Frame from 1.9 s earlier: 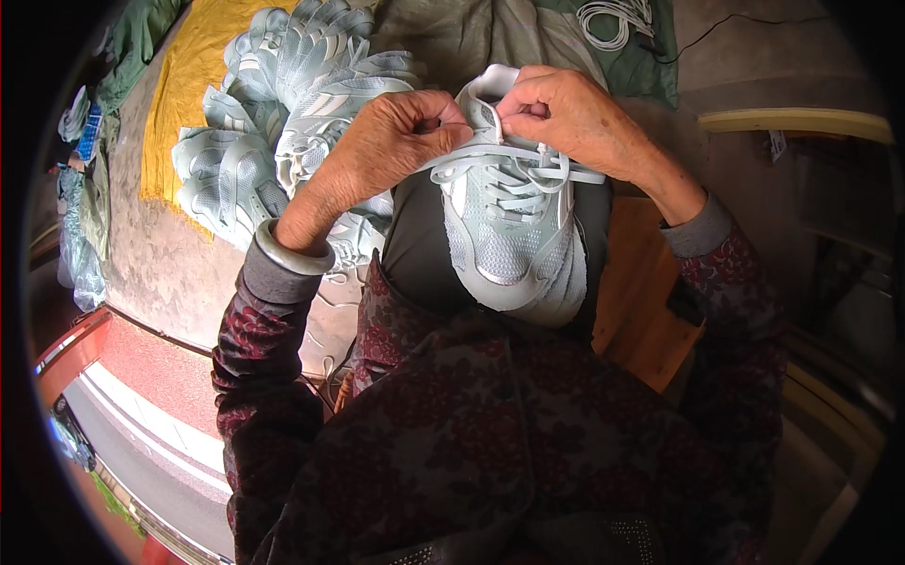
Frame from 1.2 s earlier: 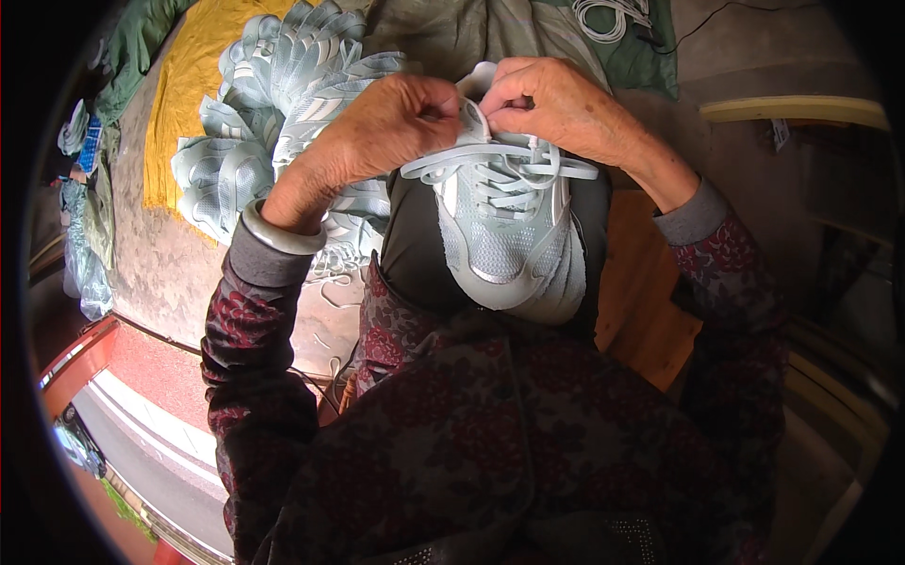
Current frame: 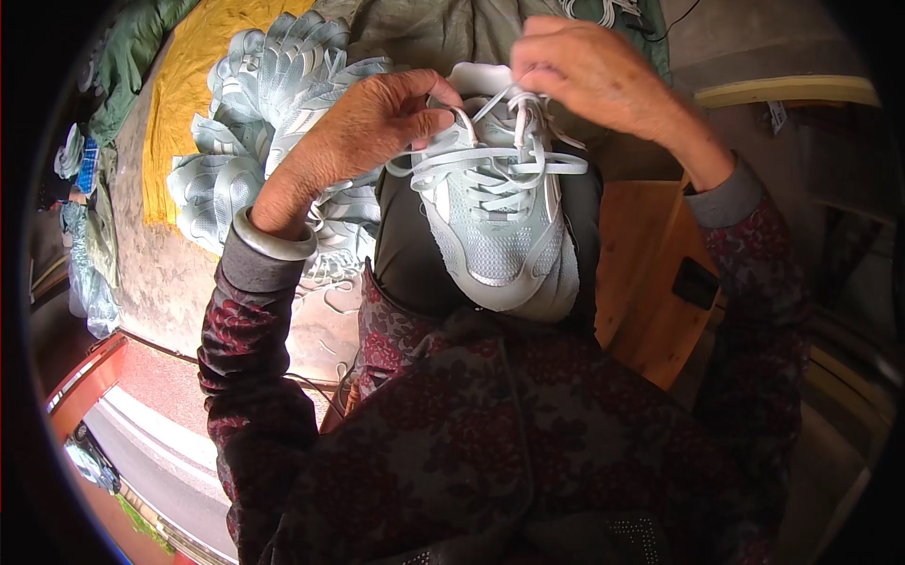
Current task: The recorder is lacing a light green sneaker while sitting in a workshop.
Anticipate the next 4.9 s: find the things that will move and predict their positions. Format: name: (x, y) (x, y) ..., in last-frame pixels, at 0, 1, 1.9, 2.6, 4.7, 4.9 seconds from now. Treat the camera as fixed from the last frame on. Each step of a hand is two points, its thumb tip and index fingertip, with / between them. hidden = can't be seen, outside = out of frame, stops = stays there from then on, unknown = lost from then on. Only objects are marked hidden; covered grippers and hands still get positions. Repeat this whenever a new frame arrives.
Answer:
light green sneaker upper: (495, 205) (490, 197) (494, 205) (489, 194) (453, 94) (473, 62)
left hand: (445, 125)/(454, 111) (425, 105)/(440, 110) (433, 132)/(442, 103) (420, 238)/(418, 223) (382, 100)/(415, 81) (418, 60)/(437, 51)
right hand: (528, 73)/(540, 72) (522, 125)/(534, 117) (523, 151)/(527, 136) (511, 140)/(529, 133) (525, 40)/(525, 60) (581, 123)/(578, 134)

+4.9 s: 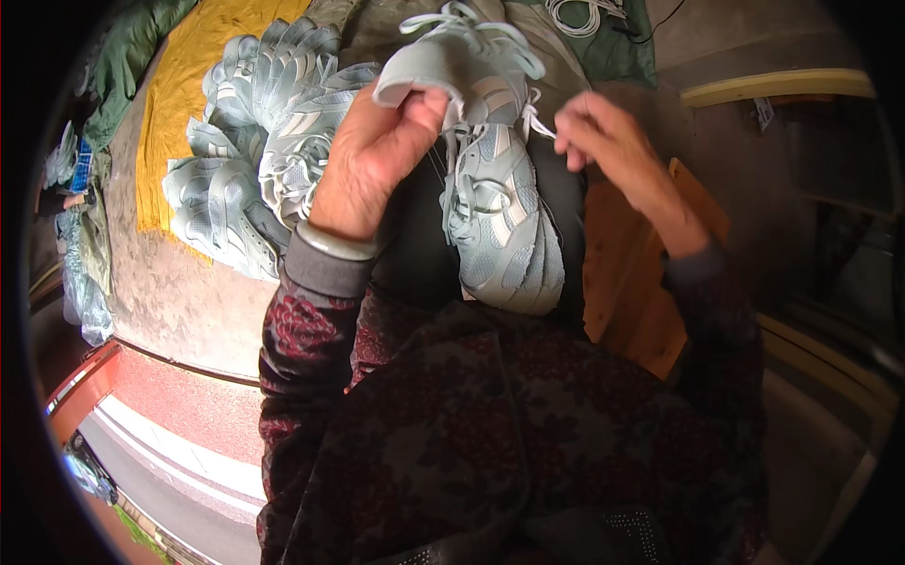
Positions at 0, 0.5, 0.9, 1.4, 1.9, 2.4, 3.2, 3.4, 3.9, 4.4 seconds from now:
light green sneaker upper: (455, 64) (498, 58) (505, 50) (476, 43) (502, 70) (482, 67) (555, 99) (525, 77) (487, 68) (487, 68)
light green sneaker upper: (499, 219) (494, 214) (494, 216) (472, 236) (478, 231) (476, 231) (478, 223) (477, 229) (496, 238) (476, 249)
left hand: (402, 62)/(421, 53) (468, 39)/(500, 33) (454, 18)/(493, 14) (425, 14)/(469, 15) (446, 117)/(481, 92) (423, 121)/(440, 107) outside/(565, 5) outside (458, 77)/(460, 79) (485, 119)/(493, 112)
right hand: (561, 119)/(559, 130) (521, 262)/(525, 234) (511, 267)/(509, 261) (539, 267)/(513, 249) (537, 275)/(521, 251) (535, 274)/(517, 255) (519, 263)/(508, 251) (510, 266)/(500, 256) (540, 270)/(519, 246) (523, 286)/(510, 268)

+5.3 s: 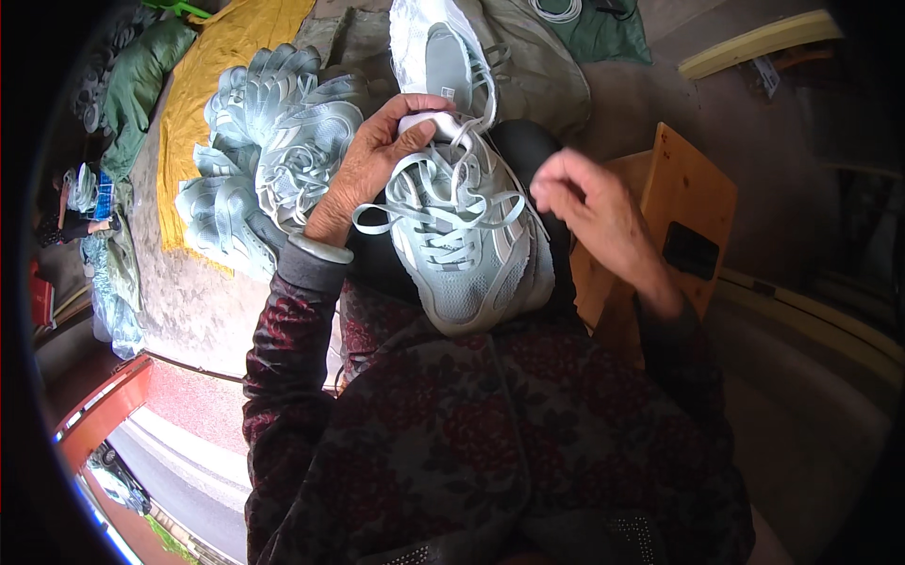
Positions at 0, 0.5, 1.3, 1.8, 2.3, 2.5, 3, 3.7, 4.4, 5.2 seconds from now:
light green sneaker upper: (460, 229) (450, 225) (449, 225) (444, 231) (447, 228) (445, 230) (445, 229) (439, 233) (442, 229) (447, 230)
light green shoelace: (445, 212) (445, 212) (441, 204) (437, 207) (443, 206) (442, 209) (441, 203) (420, 216) (435, 198) (447, 213)
left hand: (434, 128)/(445, 112) (380, 133)/(393, 116) (365, 207)/(371, 203) (338, 202)/(352, 198) (391, 256)/(389, 250) (401, 260)/(402, 258) (402, 180)/(388, 181) (347, 233)/(347, 235) (276, 156)/(267, 142) (408, 177)/(403, 179)
right hand: (536, 188)/(543, 190) (479, 115)/(474, 113) (506, 195)/(505, 187) (509, 189)/(502, 173) (507, 177)/(505, 169) (482, 158)/(491, 149) (440, 160)/(445, 155) (442, 158)/(445, 157) (498, 160)/(494, 160) (489, 213)/(487, 218)

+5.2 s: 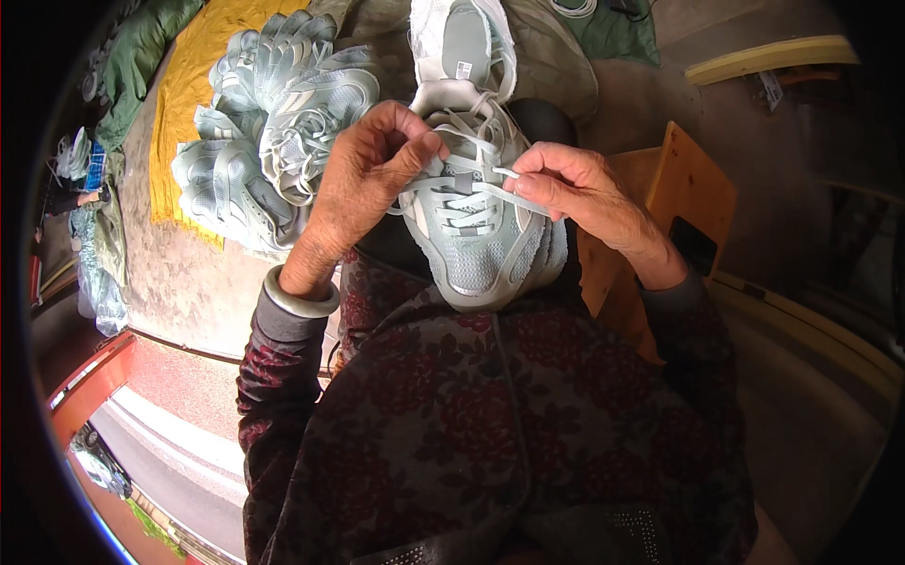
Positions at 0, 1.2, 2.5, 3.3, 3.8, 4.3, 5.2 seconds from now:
light green shoelace: (471, 184) (522, 191) (476, 188) (452, 206) (369, 231) (374, 213) (448, 187)
left hand: (436, 143)/(428, 146) (449, 139)/(444, 136) (440, 206)/(440, 185) (418, 231)/(412, 223) (204, 307)/(201, 324) (197, 257)/(193, 270) (409, 204)/(413, 178)
right hand: (515, 186)/(511, 192) (719, 214)/(694, 203) (604, 162)/(601, 147) (480, 238)/(486, 226) (478, 234)/(484, 222) (486, 229)/(490, 219) (487, 202)/(480, 193)

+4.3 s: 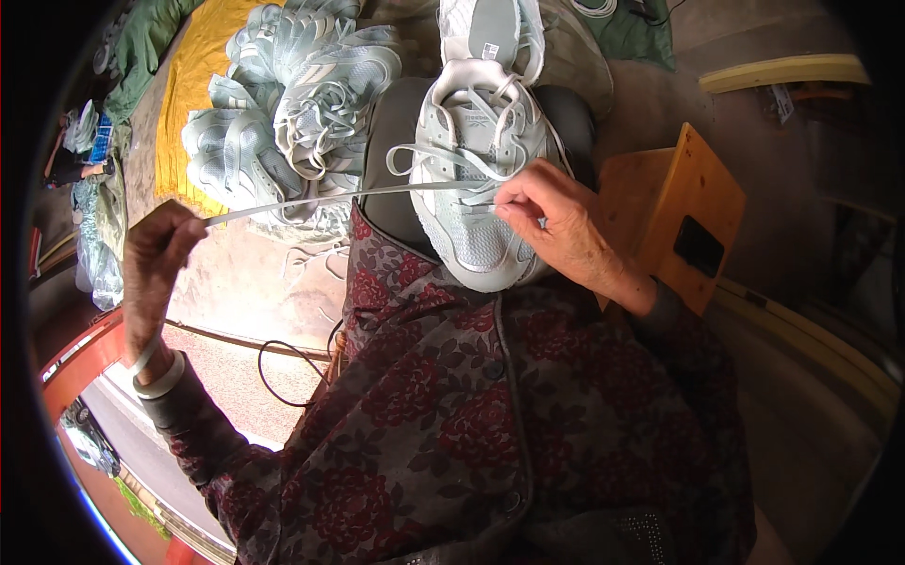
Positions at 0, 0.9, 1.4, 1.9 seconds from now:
light green shoelace: (389, 189) (471, 164) (433, 172) (428, 178)
left hand: (199, 224)/(194, 238) (429, 180)/(434, 154) (315, 205)/(328, 175) (301, 269)/(308, 259)
right hand: (506, 210)/(512, 200) (511, 181)/(504, 172) (507, 191)/(507, 181) (512, 194)/(515, 187)

